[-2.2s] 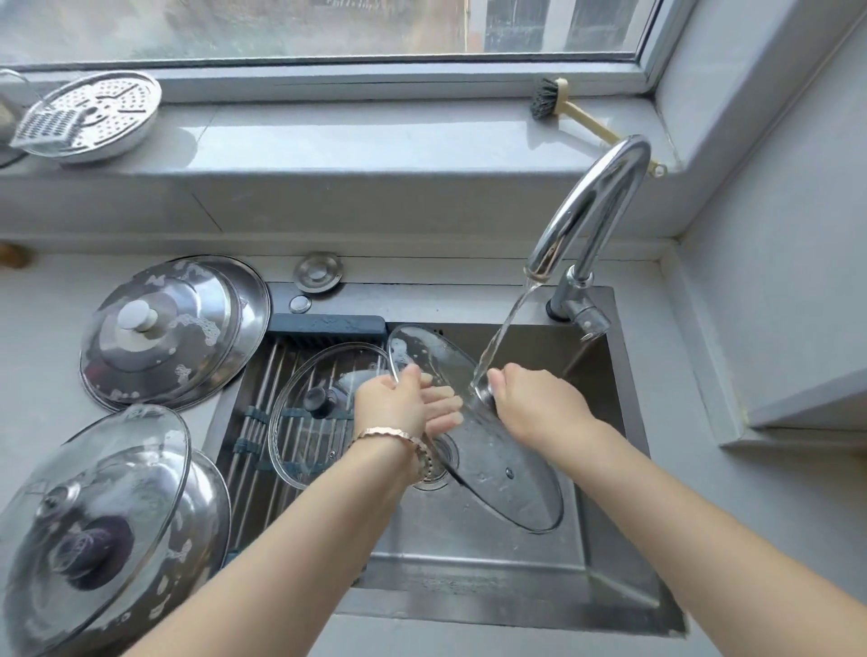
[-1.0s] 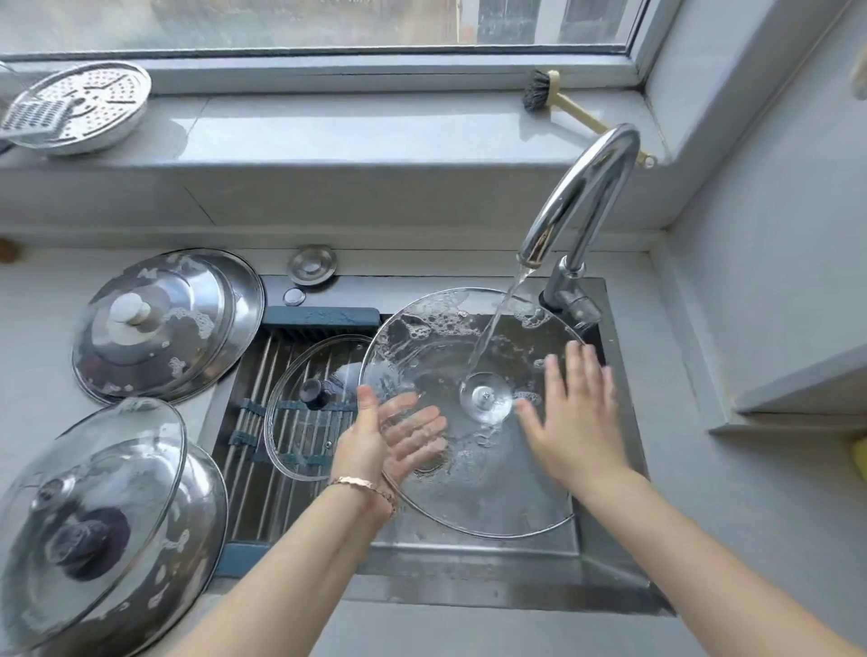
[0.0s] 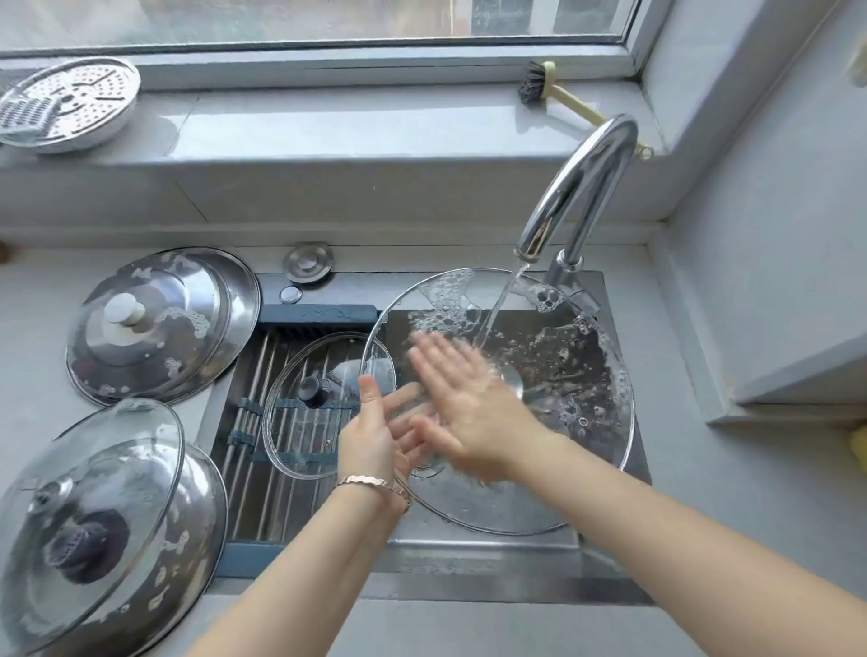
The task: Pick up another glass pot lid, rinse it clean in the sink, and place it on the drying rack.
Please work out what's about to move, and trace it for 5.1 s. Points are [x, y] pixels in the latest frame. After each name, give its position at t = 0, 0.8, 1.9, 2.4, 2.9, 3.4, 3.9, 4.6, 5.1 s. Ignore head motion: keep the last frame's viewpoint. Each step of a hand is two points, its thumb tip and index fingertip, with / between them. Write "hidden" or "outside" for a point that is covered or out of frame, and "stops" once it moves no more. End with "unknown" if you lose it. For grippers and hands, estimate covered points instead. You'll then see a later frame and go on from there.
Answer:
glass pot lid with round steel knob: [499, 401] [510, 434] [487, 435] [431, 390] [505, 423] [475, 397] [466, 382] [471, 411] [400, 368]
left hand: [371, 369]/[424, 385] [389, 380]/[433, 408] [396, 356]/[433, 393] [363, 319]/[391, 350] [396, 430]/[415, 436] [377, 367]/[388, 391] [429, 371]/[432, 375] [360, 353]/[388, 370] [307, 327]/[335, 357]
right hand: [413, 412]/[411, 340] [409, 392]/[416, 322] [423, 334]/[454, 290] [520, 393]/[521, 376] [586, 335]/[575, 356] [568, 347]/[550, 361] [472, 435]/[455, 404] [548, 399]/[548, 392] [492, 364]/[472, 385]

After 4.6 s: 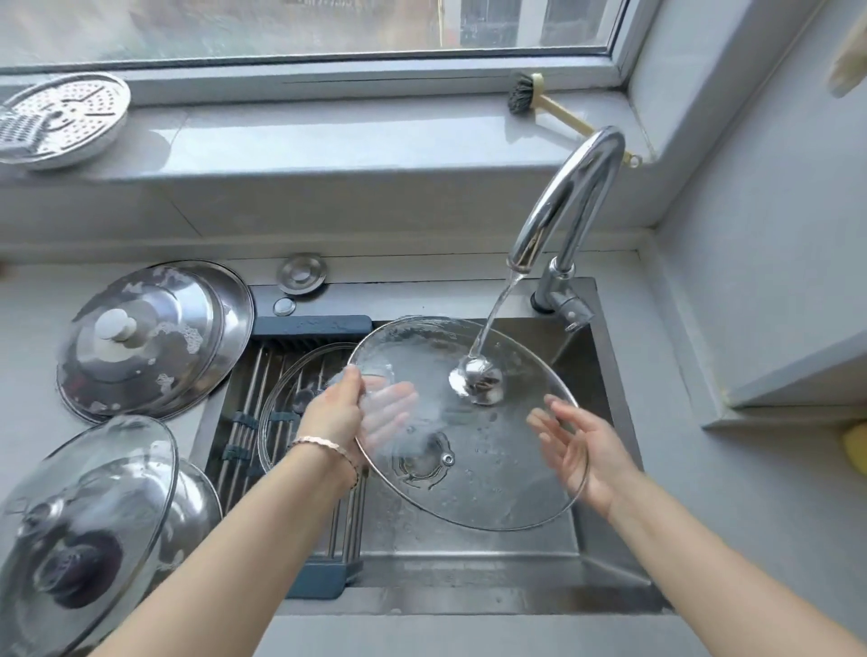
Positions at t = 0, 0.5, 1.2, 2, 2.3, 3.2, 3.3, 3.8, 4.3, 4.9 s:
glass pot lid with round steel knob: [467, 421] [397, 380] [470, 439] [468, 398] [445, 420] [461, 426] [459, 436] [445, 449] [348, 445] [313, 456]
left hand: [356, 365]/[384, 382] [302, 342]/[330, 371] [372, 366]/[387, 390] [481, 332]/[458, 366] [452, 346]/[431, 382] [358, 486]/[367, 475] [346, 493]/[355, 481] [276, 500]/[289, 488] [131, 477]/[154, 469] [59, 487]/[61, 471]
right hand: [544, 407]/[544, 400] [488, 373]/[469, 394] [550, 421]/[558, 458] [547, 340]/[538, 332] [523, 358]/[541, 328] [487, 404]/[500, 412] [478, 412]/[496, 419] [432, 414]/[449, 412] [288, 433]/[304, 412] [250, 454]/[270, 444]

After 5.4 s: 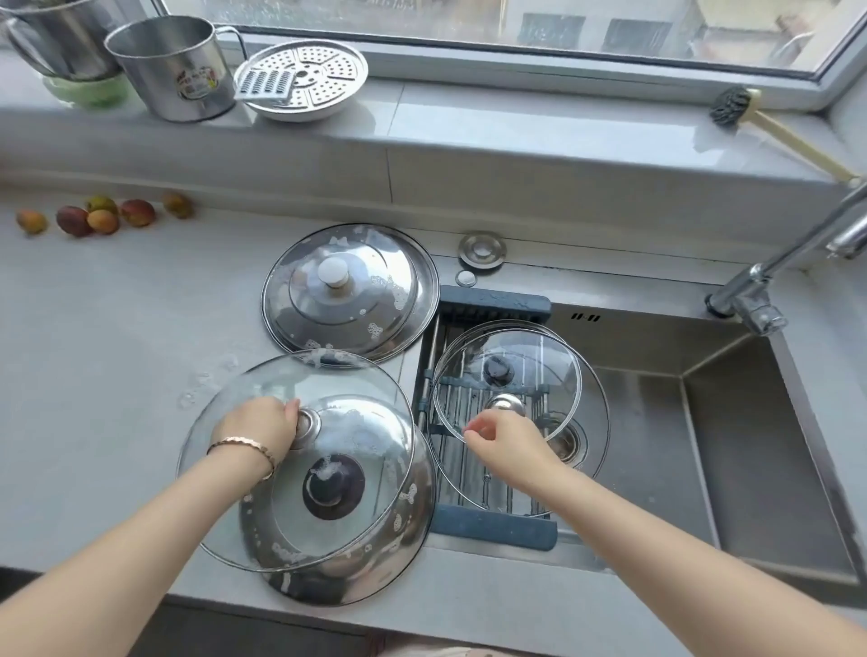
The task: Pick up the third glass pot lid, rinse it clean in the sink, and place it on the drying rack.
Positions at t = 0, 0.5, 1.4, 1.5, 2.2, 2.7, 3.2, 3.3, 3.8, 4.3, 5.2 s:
glass pot lid with flat metal fitting and dark rim: [297, 458] [508, 422] [703, 405] [696, 402] [713, 391] [725, 399] [727, 419] [729, 415] [729, 412] [719, 388] [701, 348]
chrome faucet handle: [764, 320] [764, 320] [764, 320] [769, 323] [771, 321] [810, 317] stops
left hand: [295, 392]/[278, 419] [524, 347]/[501, 377] [635, 340]/[667, 375] [639, 330]/[665, 366] [660, 307]/[681, 350] [681, 312]/[706, 358] [685, 322]/[705, 375] [690, 322]/[714, 373] [684, 321]/[713, 369] [670, 303]/[694, 353] [649, 290]/[686, 329]
right hand: [467, 427]/[461, 428] [638, 366]/[612, 388] [804, 339]/[808, 377] [779, 312]/[778, 356] [774, 328]/[754, 349] [730, 312]/[738, 290] [703, 357]/[681, 300] [722, 320]/[713, 288] [714, 339]/[683, 289] [699, 377]/[667, 333] [711, 416]/[686, 365]

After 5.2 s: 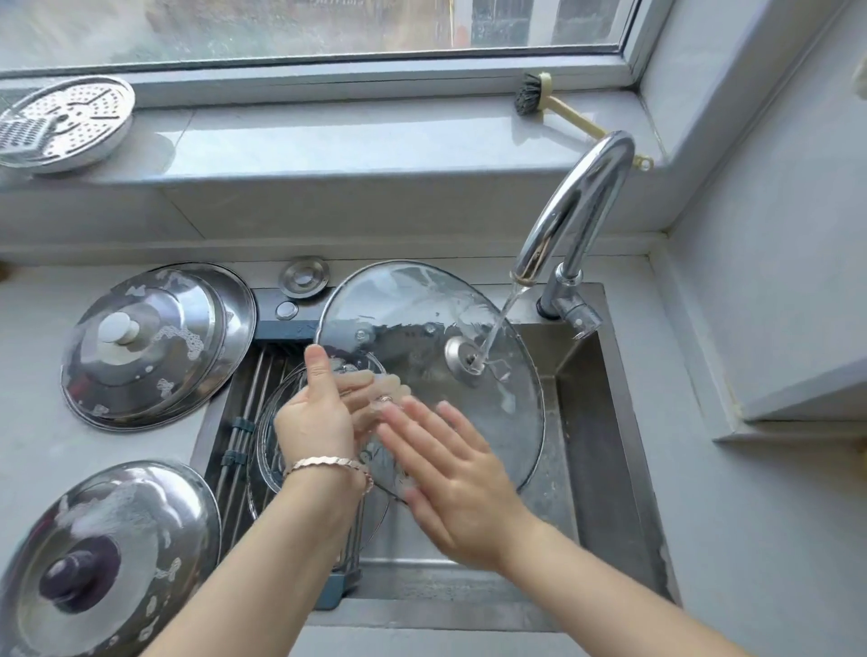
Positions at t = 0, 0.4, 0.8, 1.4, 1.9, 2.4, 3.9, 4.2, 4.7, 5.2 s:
glass pot lid with flat metal fitting and dark rim: [431, 383] [413, 387] [412, 393] [446, 455] [514, 443] [544, 456] [510, 473] [429, 440] [471, 438] [484, 458]
left hand: [316, 340]/[368, 377] [291, 354]/[350, 383] [295, 361]/[352, 392] [375, 380]/[404, 417] [481, 369]/[504, 401] [420, 438]/[451, 463] [387, 408]/[428, 444] [378, 361]/[383, 414] [380, 369]/[408, 403] [374, 381]/[405, 417]
right hand: [398, 472]/[381, 415] [442, 428]/[473, 360] [482, 380]/[507, 342] [532, 425]/[546, 406] [563, 442]/[523, 394] [632, 398]/[621, 371] [402, 450]/[401, 376] [510, 421]/[530, 391] [393, 405]/[424, 333] [420, 375]/[435, 308]

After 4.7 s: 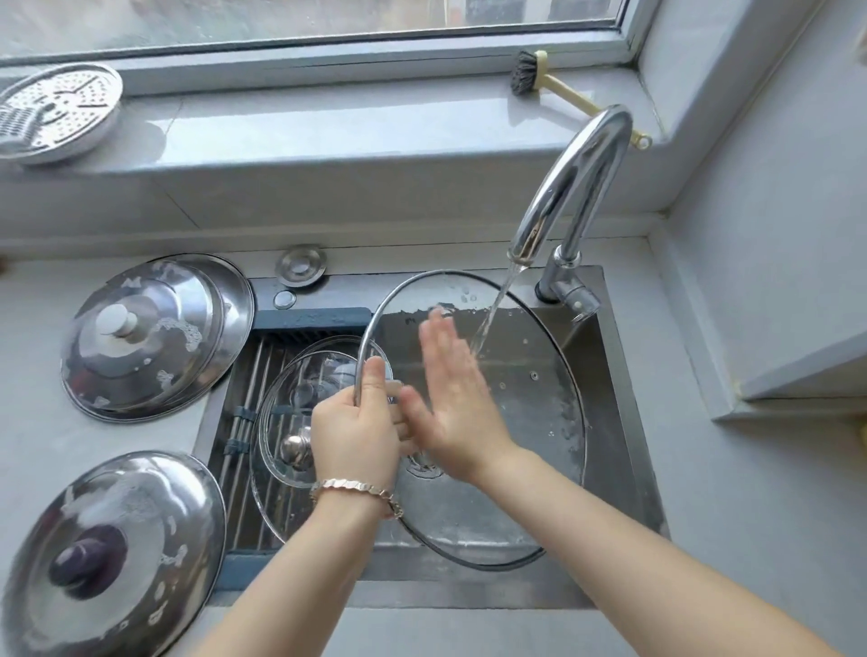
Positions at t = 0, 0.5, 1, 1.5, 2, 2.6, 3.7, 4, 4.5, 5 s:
glass pot lid with flat metal fitting and dark rim: [471, 420] [485, 439] [479, 442] [449, 412] [541, 420] [449, 373] [557, 406] [502, 430] [415, 364] [463, 402]
left hand: [378, 353]/[407, 387] [373, 365]/[405, 401] [374, 377]/[401, 407] [346, 368]/[379, 392] [417, 424]/[448, 444] [359, 339]/[365, 345] [412, 387]/[410, 414] [375, 373]/[409, 384] [297, 340]/[324, 350] [330, 395]/[346, 422]
right hand: [393, 388]/[423, 317] [419, 358]/[433, 292] [422, 379]/[442, 318] [555, 371]/[540, 384] [611, 319]/[604, 334] [556, 344]/[549, 347] [608, 345]/[602, 343] [592, 406]/[590, 407] [532, 347]/[513, 357] [542, 298]/[560, 337]

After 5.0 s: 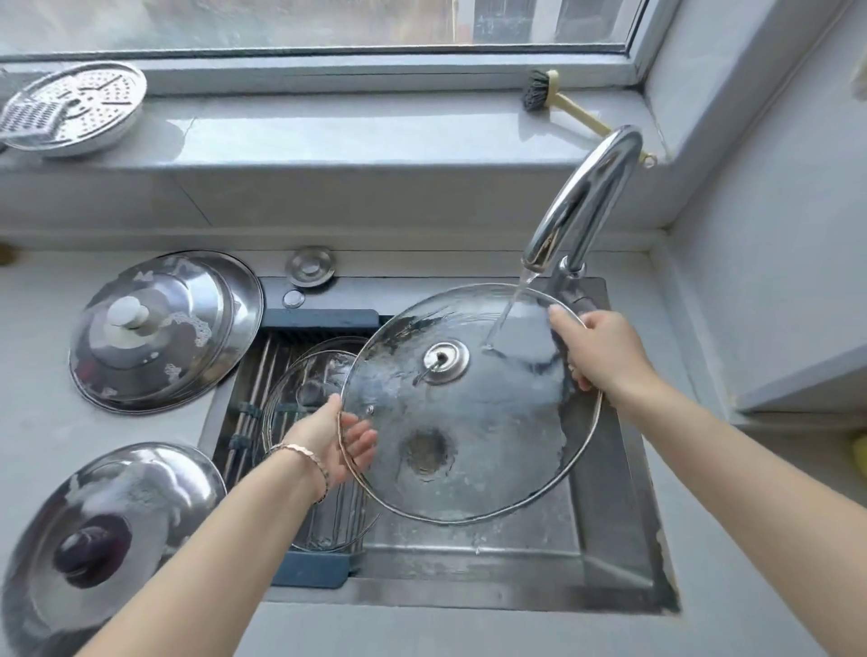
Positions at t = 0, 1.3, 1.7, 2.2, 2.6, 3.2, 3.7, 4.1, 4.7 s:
glass pot lid with flat metal fitting and dark rim: [470, 402] [473, 426] [462, 425] [480, 392] [461, 447] [397, 419] [321, 414] [312, 420] [305, 421]
left hand: [340, 392]/[355, 418] [466, 359]/[454, 376] [473, 361]/[453, 384] [391, 380]/[404, 409] [334, 471]/[345, 476] [214, 461]/[223, 466] [153, 453]/[157, 459] [146, 455]/[148, 458] [169, 466]/[179, 462]
right hand: [550, 305]/[566, 343] [528, 364]/[528, 344] [491, 406]/[479, 444] [523, 375]/[528, 427] [504, 409]/[522, 460] [378, 366]/[395, 375] [305, 393]/[308, 396] [286, 388]/[310, 381] [291, 396]/[297, 392]

